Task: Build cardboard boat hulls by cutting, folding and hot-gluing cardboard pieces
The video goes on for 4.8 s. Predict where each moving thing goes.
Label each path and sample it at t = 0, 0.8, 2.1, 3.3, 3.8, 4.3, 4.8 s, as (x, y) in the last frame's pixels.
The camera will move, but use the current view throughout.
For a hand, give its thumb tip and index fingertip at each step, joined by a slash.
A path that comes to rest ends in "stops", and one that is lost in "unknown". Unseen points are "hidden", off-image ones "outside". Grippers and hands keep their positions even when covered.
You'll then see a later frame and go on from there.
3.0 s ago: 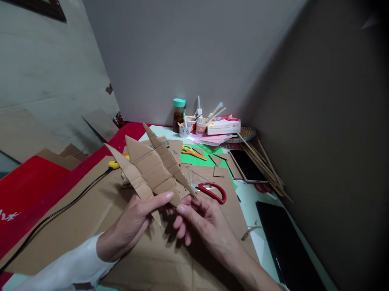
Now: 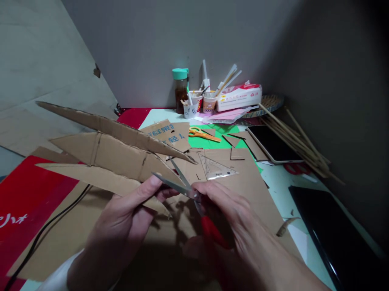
pointed three-panel cardboard hull: hidden (125, 159) (128, 164) (135, 169) (136, 169) (140, 170) (128, 163)
right hand: (196, 227)/(183, 196) (193, 227)/(191, 217) (189, 221)/(199, 228) (188, 220)/(200, 227) (195, 216)/(201, 229) (195, 214)/(197, 226) (182, 232)/(193, 221)

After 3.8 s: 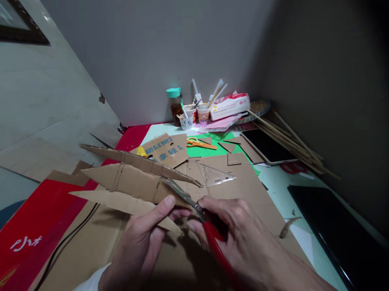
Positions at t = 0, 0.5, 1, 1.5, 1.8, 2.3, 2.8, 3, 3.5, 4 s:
pointed three-panel cardboard hull: (139, 183) (143, 184) (132, 179) (142, 181) (142, 181) (147, 183) (119, 168) (125, 169) (154, 183) (182, 198)
red-handled scissors: (205, 221) (206, 220) (200, 220) (203, 222) (203, 221) (204, 218) (218, 192) (221, 181) (218, 183) (231, 190)
left hand: (180, 196)/(187, 200) (182, 197)/(188, 199) (165, 190)/(165, 196) (176, 198)/(176, 200) (180, 197)/(177, 198) (167, 188)/(171, 184) (132, 175)/(131, 155) (138, 177)/(137, 156) (156, 191)/(160, 172) (183, 208)/(175, 217)
right hand: (194, 223)/(201, 234) (194, 221)/(198, 232) (184, 239)/(193, 228) (181, 236)/(189, 222) (187, 230)/(197, 232) (188, 222)/(204, 233) (214, 195)/(218, 196) (227, 187)/(224, 183) (220, 187)/(217, 179) (195, 207)/(190, 195)

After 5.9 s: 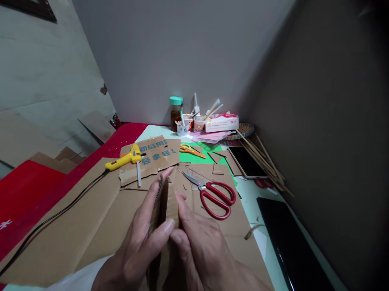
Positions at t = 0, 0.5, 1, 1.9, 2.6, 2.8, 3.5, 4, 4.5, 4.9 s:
pointed three-panel cardboard hull: (167, 217) (169, 215) (165, 219) (165, 216) (167, 214) (171, 215) (189, 232) (185, 226) (193, 227) (198, 227)
right hand: (175, 237)/(173, 190) (175, 247)/(187, 185) (157, 269)/(182, 185) (172, 254)/(180, 187) (179, 240)/(182, 188) (175, 235)/(178, 185) (202, 223)/(188, 195) (207, 211)/(200, 192) (211, 200)/(208, 204) (227, 189)/(223, 197)

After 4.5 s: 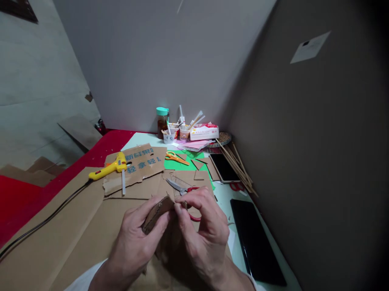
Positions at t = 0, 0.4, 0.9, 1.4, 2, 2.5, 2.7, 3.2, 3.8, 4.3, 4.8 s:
pointed three-panel cardboard hull: (167, 228) (171, 228) (169, 232) (124, 265) (128, 225) (129, 217) (130, 220) (128, 220) (117, 214) (117, 220) (128, 220)
left hand: (167, 211)/(174, 213) (173, 212)/(176, 210) (177, 219)/(178, 224) (97, 286)/outside (128, 199)/(135, 193) (142, 191)/(150, 178) (143, 196)/(149, 188) (132, 204)/(141, 188) (113, 204)/(135, 188) (122, 215)/(136, 201) (141, 209)/(149, 190)
right hand: (182, 205)/(178, 208) (194, 195)/(190, 202) (200, 207)/(183, 202) (153, 224)/(151, 234) (154, 212)/(157, 229) (155, 207)/(148, 192) (155, 213)/(147, 192) (143, 225)/(143, 204) (153, 233)/(148, 217) (134, 241)/(139, 203) (121, 248)/(139, 185)

